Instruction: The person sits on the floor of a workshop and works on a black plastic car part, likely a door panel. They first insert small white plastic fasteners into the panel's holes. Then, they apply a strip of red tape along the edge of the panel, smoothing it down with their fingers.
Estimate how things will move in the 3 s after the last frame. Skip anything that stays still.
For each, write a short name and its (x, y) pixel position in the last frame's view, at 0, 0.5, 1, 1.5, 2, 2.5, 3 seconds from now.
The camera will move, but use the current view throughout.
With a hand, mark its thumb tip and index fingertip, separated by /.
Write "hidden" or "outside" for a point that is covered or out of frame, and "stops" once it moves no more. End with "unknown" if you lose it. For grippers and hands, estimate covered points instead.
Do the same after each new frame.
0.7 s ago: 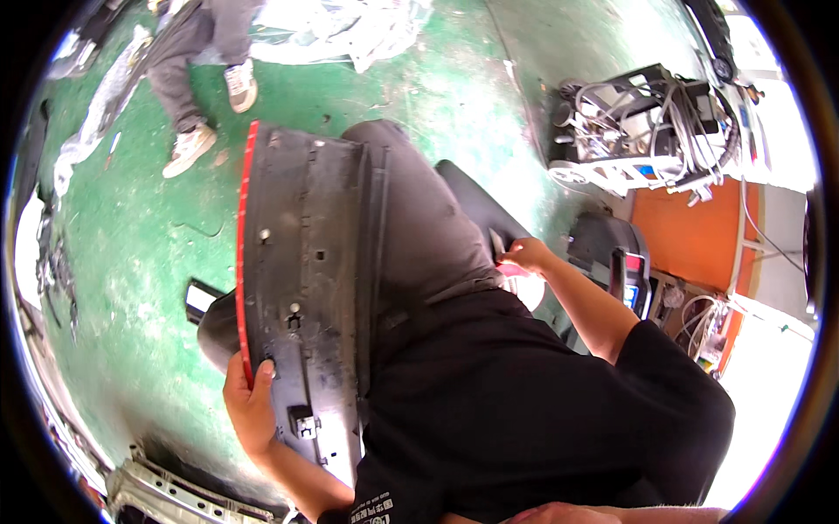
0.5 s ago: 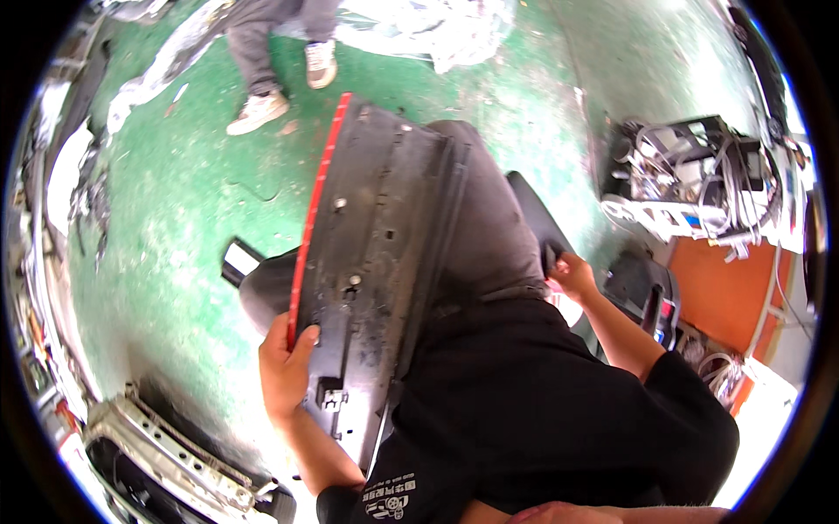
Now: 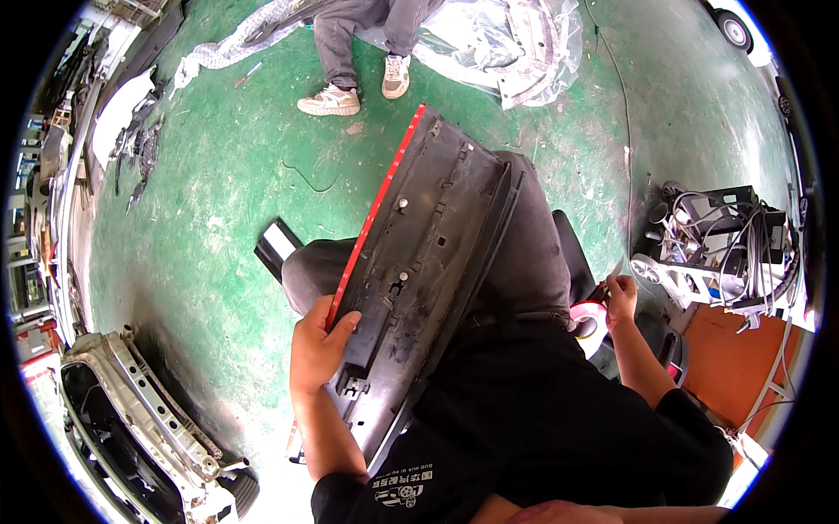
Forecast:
black plastic car door panel with red tape edge: (409, 272) (410, 274) (394, 291) (389, 290) (386, 286) (391, 286) (406, 273)
black and red utility knife: (603, 287) (607, 276) (599, 256) (581, 213) (540, 209) (530, 203) (536, 195)
left hand: (356, 314)/(348, 308) (351, 316)/(346, 316) (340, 321)/(340, 330) (338, 325)/(340, 333) (337, 326)/(336, 329) (345, 324)/(341, 326) (368, 325)/(361, 329)
right hand: (607, 275)/(612, 279) (629, 269)/(625, 268) (594, 214)/(582, 229) (584, 186)/(563, 197) (550, 222)/(523, 192) (537, 217)/(516, 187) (529, 186)/(525, 174)

